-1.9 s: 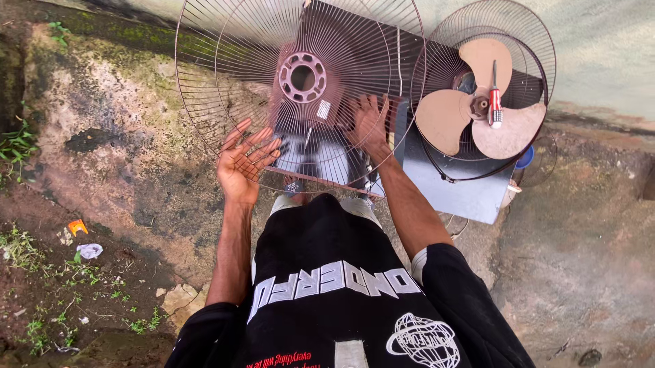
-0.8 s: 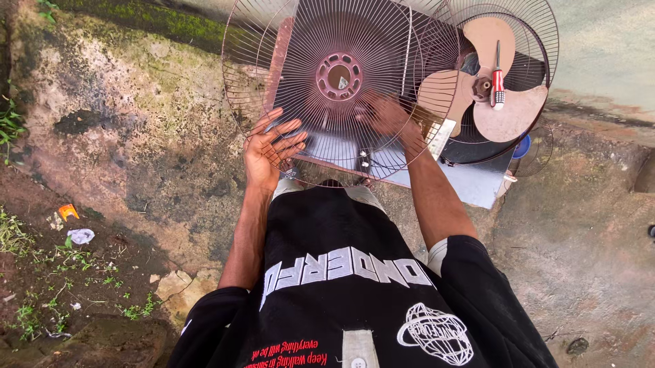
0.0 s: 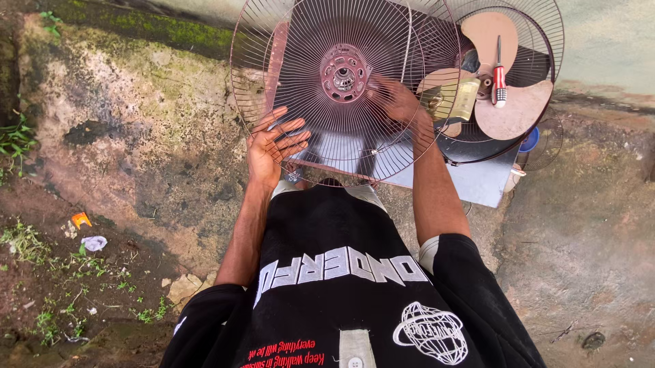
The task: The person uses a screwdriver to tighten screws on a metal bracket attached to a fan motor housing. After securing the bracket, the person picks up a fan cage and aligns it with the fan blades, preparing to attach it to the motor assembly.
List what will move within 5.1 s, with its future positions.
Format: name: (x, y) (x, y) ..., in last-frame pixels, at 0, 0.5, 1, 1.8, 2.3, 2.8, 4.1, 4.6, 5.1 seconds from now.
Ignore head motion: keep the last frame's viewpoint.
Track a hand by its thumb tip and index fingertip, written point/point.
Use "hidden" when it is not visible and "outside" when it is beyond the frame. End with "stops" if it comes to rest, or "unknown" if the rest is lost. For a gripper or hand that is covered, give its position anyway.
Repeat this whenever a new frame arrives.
round wire fan cage with center ring: (344, 74) (359, 68) (349, 68) (355, 60) (353, 54) (349, 65) (358, 69) stops
maroon fan motor housing with neck and switch panel: (353, 90) (356, 82) (358, 83) (361, 82) (365, 77) (359, 86) (367, 89) stops
left hand: (272, 130)/(283, 109) (288, 115)/(301, 95) (285, 113)/(295, 96) (298, 107)/(304, 91) (298, 112)/(303, 85) (294, 115)/(299, 90) (358, 89)/(352, 64) (357, 76)/(347, 72) (360, 74)/(349, 74)
right hand: (366, 97)/(367, 80) (371, 90)/(369, 71) (367, 99)/(378, 81) (390, 86)/(392, 74) (440, 84)/(461, 73) (357, 58)/(355, 45) (356, 85)/(369, 61) (356, 86)/(370, 56) (353, 85)/(377, 63)

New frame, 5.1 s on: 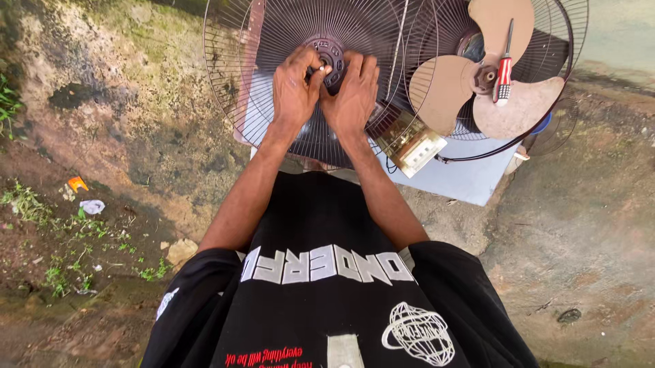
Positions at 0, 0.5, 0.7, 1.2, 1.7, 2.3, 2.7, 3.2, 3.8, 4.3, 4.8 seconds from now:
round wire fan cage with center ring: (321, 62) (326, 72) (326, 73) (319, 71) (306, 69) (302, 66) (302, 72) (307, 71) stops
maroon fan motor housing with neck and switch panel: (338, 82) (345, 94) (343, 95) (338, 93) (327, 91) (325, 93) stops
left hand: (328, 67)/(315, 68) (329, 82)/(318, 79) (332, 83)/(321, 82) (325, 82)/(312, 81) (308, 78)/(309, 67) (306, 71)/(312, 65) (304, 79)/(309, 73) (324, 92)/(287, 48) (315, 100)/(284, 58) (309, 98)/(281, 55) (236, 81)/(185, 74)
right hand: (322, 78)/(347, 56) (385, 71)/(412, 51) (408, 64)/(434, 42) (433, 44)/(427, 34) (414, 17)/(408, 10) (416, 49)/(406, 46) (411, 45)/(402, 41) (414, 35)/(403, 31) outside (300, 96)/(293, 72) (312, 76)/(311, 70)

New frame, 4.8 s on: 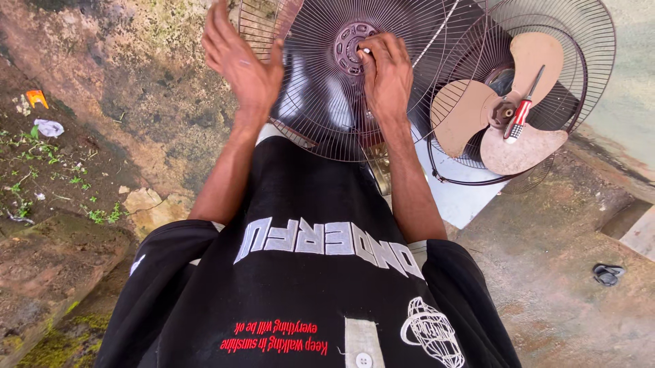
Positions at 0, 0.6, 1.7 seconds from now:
left hand: (278, 32)/(227, 3) (262, 38)/(259, 27) (358, 76)/(357, 17)
right hand: (362, 53)/(362, 47) (365, 53)/(366, 45) (361, 69)/(373, 41)

